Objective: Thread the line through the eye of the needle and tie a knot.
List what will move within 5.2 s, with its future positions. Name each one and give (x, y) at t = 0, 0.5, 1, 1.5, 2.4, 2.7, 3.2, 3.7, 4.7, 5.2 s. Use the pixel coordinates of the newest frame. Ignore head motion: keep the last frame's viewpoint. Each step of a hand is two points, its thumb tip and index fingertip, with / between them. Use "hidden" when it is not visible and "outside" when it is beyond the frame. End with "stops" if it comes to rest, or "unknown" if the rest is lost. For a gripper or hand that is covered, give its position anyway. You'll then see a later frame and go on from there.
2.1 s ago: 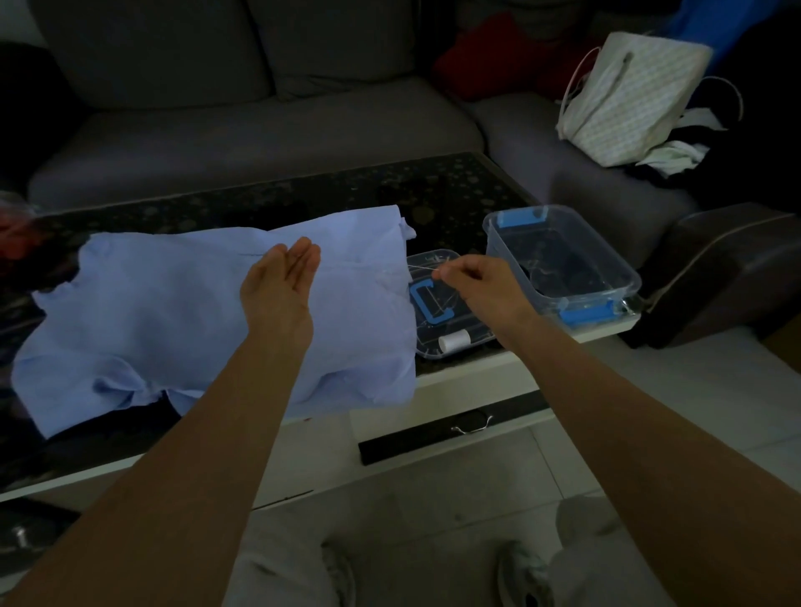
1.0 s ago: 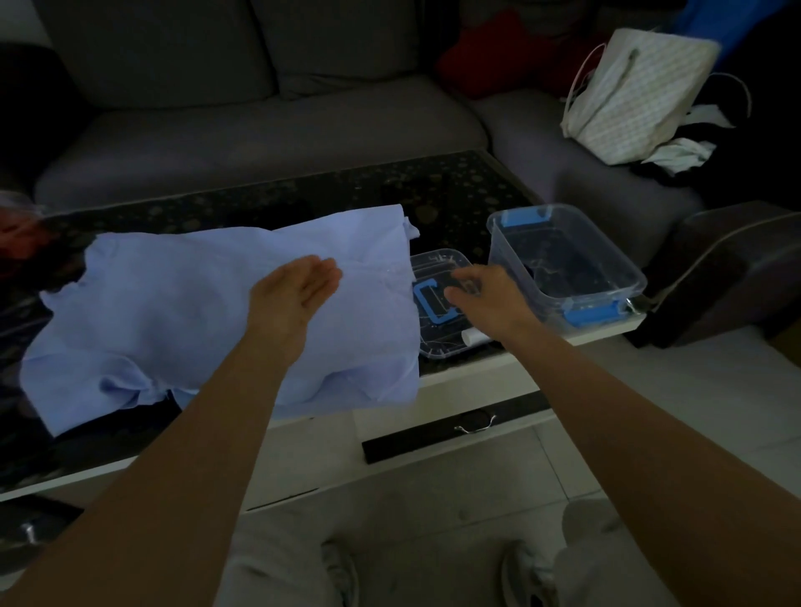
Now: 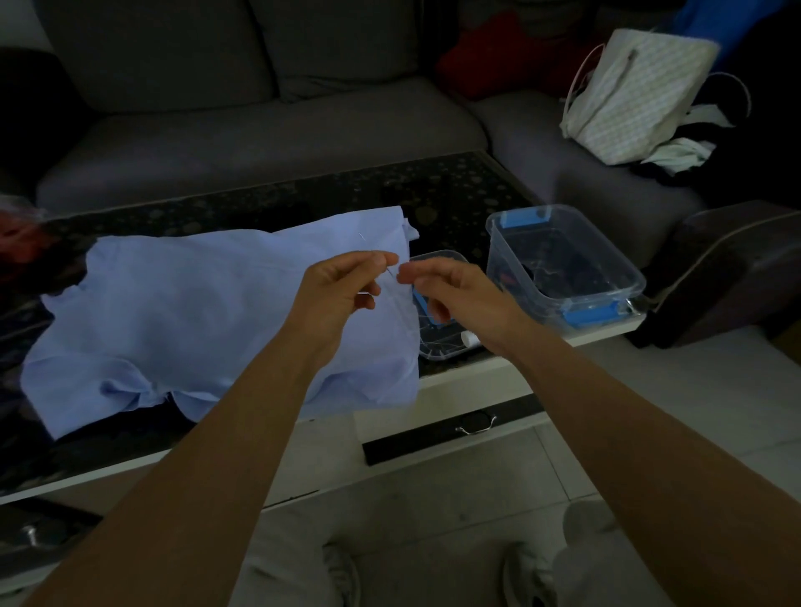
sewing needle with white thread: (397, 269) (407, 290) (410, 299) (416, 294) (423, 291) (417, 295) (432, 283) (439, 280) (428, 288) (425, 284)
left hand: (378, 256)/(392, 254) (276, 276)/(283, 277) (314, 279)/(305, 256) (373, 286)/(381, 295) (335, 266)/(329, 244) (417, 297)/(419, 292) (302, 269)/(318, 267) (273, 287)/(286, 285) (425, 291)/(423, 278) (419, 281)/(420, 284)
right hand: (419, 277)/(402, 272) (414, 282)/(407, 287) (416, 291)/(412, 294) (425, 291)/(422, 297) (431, 283)/(429, 291) (424, 288)/(419, 294) (437, 275)/(437, 283) (446, 271)/(447, 278) (432, 284)/(428, 289) (471, 271)/(445, 277)

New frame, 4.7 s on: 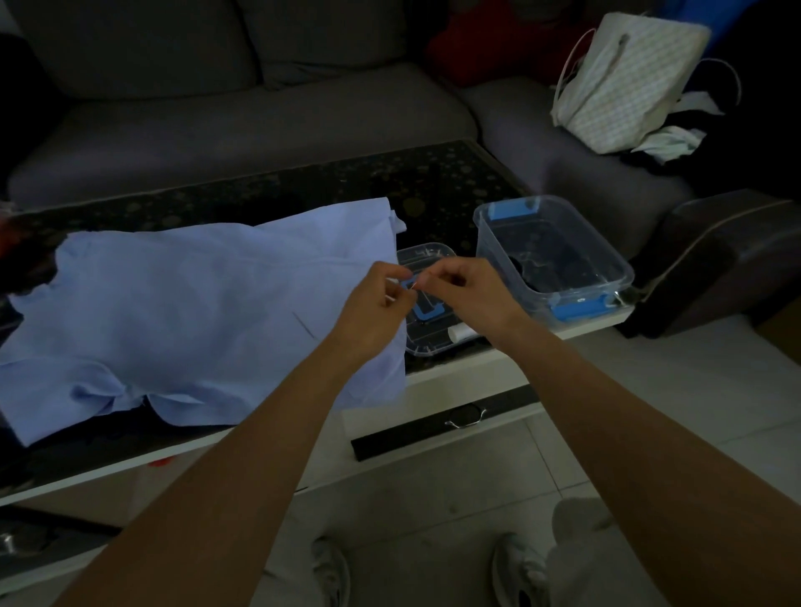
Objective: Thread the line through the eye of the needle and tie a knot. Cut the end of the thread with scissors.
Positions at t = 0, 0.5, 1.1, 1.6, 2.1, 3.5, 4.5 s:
black scissors: hidden hidden hidden (521, 271) (521, 271) (547, 250) (557, 241)
clear plastic box with blue latches: (553, 258) (553, 258) (553, 258) (553, 254) (557, 262) (549, 274) (543, 251)
sewing needle with white thread: (414, 283) (411, 279) (428, 277) (462, 276) (524, 269) (527, 274) (503, 251)
left hand: (411, 286)/(409, 273) (404, 276)/(406, 279) (420, 276)/(426, 276) (452, 267)/(457, 276) (519, 263)/(521, 266) (521, 270)/(520, 274) (497, 248)/(503, 252)
right hand: (418, 279)/(414, 285) (458, 265)/(432, 272) (431, 275)/(430, 278) (506, 299)/(519, 285) (553, 331)/(538, 327) (560, 277)/(547, 275) (554, 259)/(549, 238)

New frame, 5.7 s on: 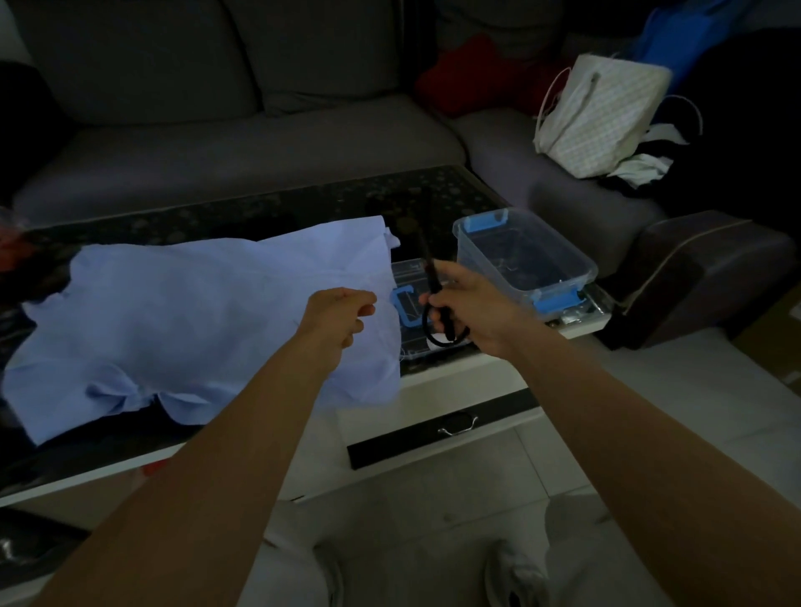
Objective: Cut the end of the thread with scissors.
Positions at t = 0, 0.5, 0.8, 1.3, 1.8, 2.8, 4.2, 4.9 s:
black scissors: (436, 294) (410, 318) (408, 316) (454, 283) (451, 311) (450, 308) (410, 276) (419, 267)
sewing needle with white thread: (376, 299) (385, 276) (388, 270) (390, 276) (387, 278) (409, 272) (370, 278) (380, 267)
left hand: (370, 295)/(371, 303) (379, 275)/(387, 278) (380, 272)/(388, 275) (387, 275)/(388, 278) (382, 271)/(376, 273) (403, 272)/(410, 281) (363, 279)/(367, 282) (382, 259)/(379, 265)
right hand: (433, 298)/(416, 270) (415, 307)/(395, 317) (418, 324)/(404, 333) (453, 259)/(431, 286) (460, 277)/(433, 334) (434, 291)/(426, 316) (419, 320)/(423, 291) (418, 281)/(409, 257)

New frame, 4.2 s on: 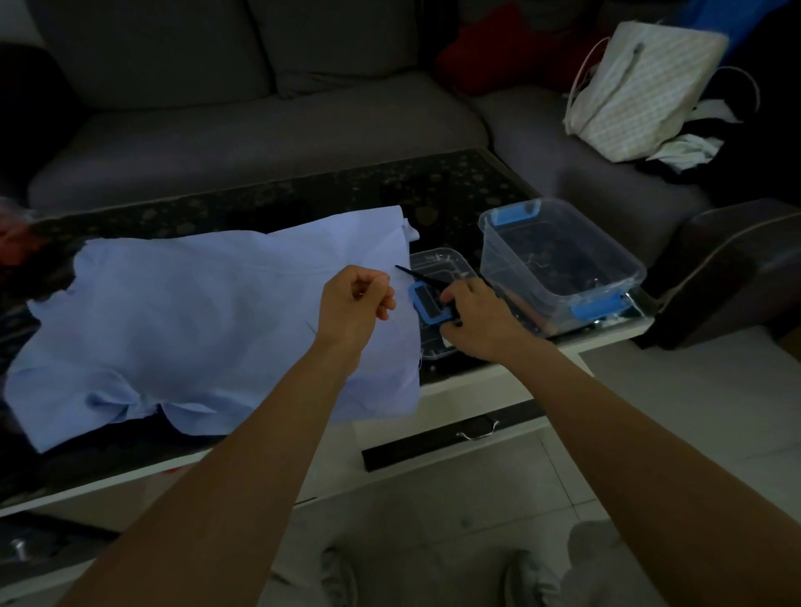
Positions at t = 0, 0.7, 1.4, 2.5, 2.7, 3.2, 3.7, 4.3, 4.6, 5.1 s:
sewing needle with white thread: (388, 279) (399, 268) (387, 276) (407, 304) (403, 305) (393, 305) (398, 310) (403, 317) (407, 316) (412, 307)
left hand: (380, 281)/(385, 284) (402, 260)/(398, 266) (378, 267)/(381, 267) (391, 302)/(389, 274) (395, 300)/(392, 293) (396, 291)/(398, 290) (394, 303)/(392, 307) (402, 317)/(385, 321) stops
right hand: (441, 324)/(445, 292) (441, 283)/(432, 255) (390, 288)/(393, 292) (410, 299)/(411, 299) (408, 304)/(406, 302) (394, 311)/(390, 308) (404, 304)/(398, 307) (407, 309)/(403, 311) (409, 309)/(407, 310) (417, 298)/(418, 299)

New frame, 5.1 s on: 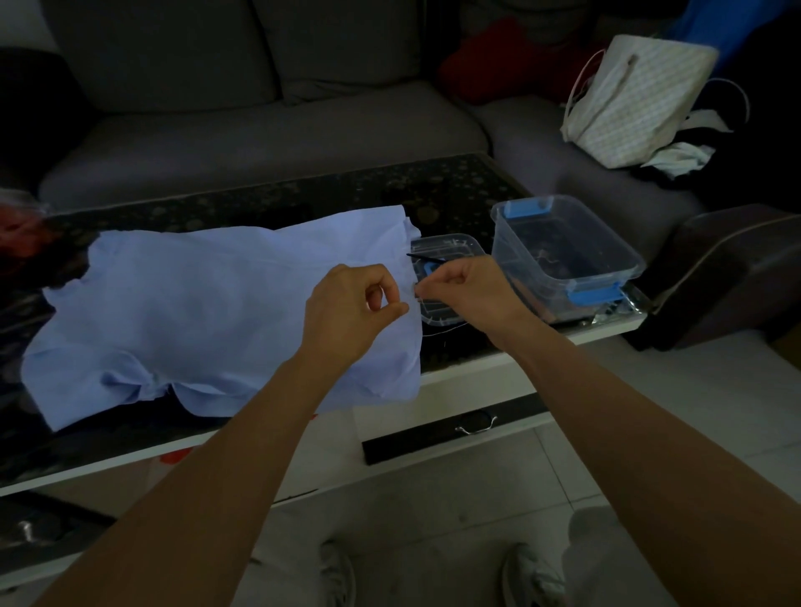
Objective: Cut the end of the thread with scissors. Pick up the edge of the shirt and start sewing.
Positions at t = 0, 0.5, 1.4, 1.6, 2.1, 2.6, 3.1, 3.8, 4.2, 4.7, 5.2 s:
sewing needle with white thread: (414, 295) (428, 285) (407, 294) (413, 292) (429, 309) (415, 313) (426, 306) (424, 305) (418, 308) (440, 300) (437, 264)
left hand: (408, 302)/(394, 303) (399, 303)/(389, 283) (379, 282)/(382, 293) (348, 266)/(360, 262) (238, 294)/(239, 291) (370, 306)/(366, 283) (321, 289)/(340, 289) (422, 308)/(431, 306) (396, 294)/(408, 304) (313, 303)/(326, 301) (329, 324)/(342, 339)
right hand: (419, 287)/(420, 288) (434, 280)/(434, 284) (413, 293)/(412, 298) (420, 289)/(418, 295) (428, 304)/(432, 306) (419, 308)/(419, 309) (430, 299)/(429, 304) (426, 308)/(424, 312) (423, 303)/(418, 309) (446, 295)/(449, 301) (468, 237)/(475, 242)

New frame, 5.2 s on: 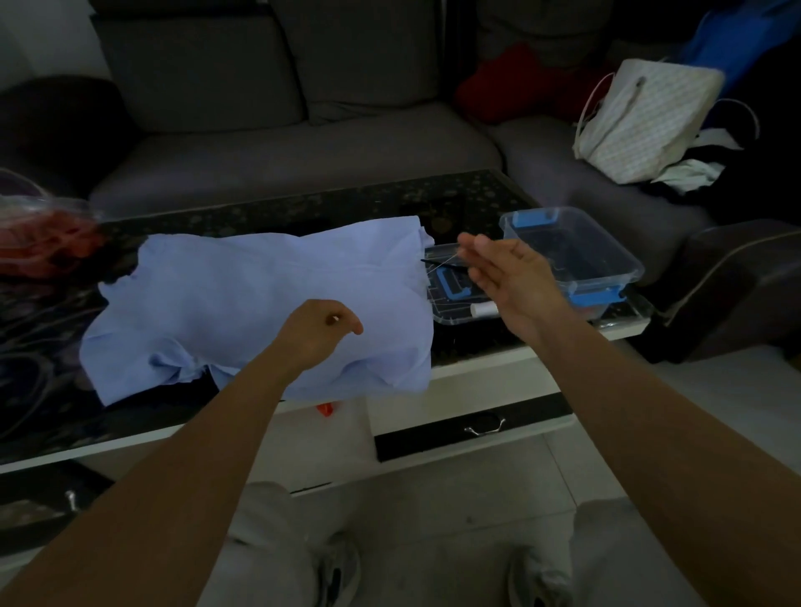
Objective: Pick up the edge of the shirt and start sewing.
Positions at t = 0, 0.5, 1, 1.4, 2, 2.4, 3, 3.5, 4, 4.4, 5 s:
sewing needle with white thread: (446, 262) (427, 295) (400, 311) (397, 325) (381, 352) (382, 351) (406, 337) (402, 343) (407, 354) (392, 375) (441, 372)
left hand: (348, 316)/(359, 331) (299, 321)/(308, 321) (337, 362)/(332, 370) (361, 434)/(363, 437) (333, 369)/(328, 368) (334, 389)/(330, 388) (337, 382)/(330, 365) (341, 383)/(336, 379) (364, 445)/(352, 457) (357, 395)/(357, 389) (385, 414)/(390, 362)
right hand: (474, 238)/(480, 243) (435, 292)/(432, 295) (411, 313)/(406, 322) (401, 323)/(400, 327) (378, 357)/(377, 352) (386, 359)/(390, 361) (405, 346)/(410, 345) (399, 350)/(403, 351) (407, 367)/(408, 365) (389, 390)/(394, 371) (435, 384)/(435, 383)

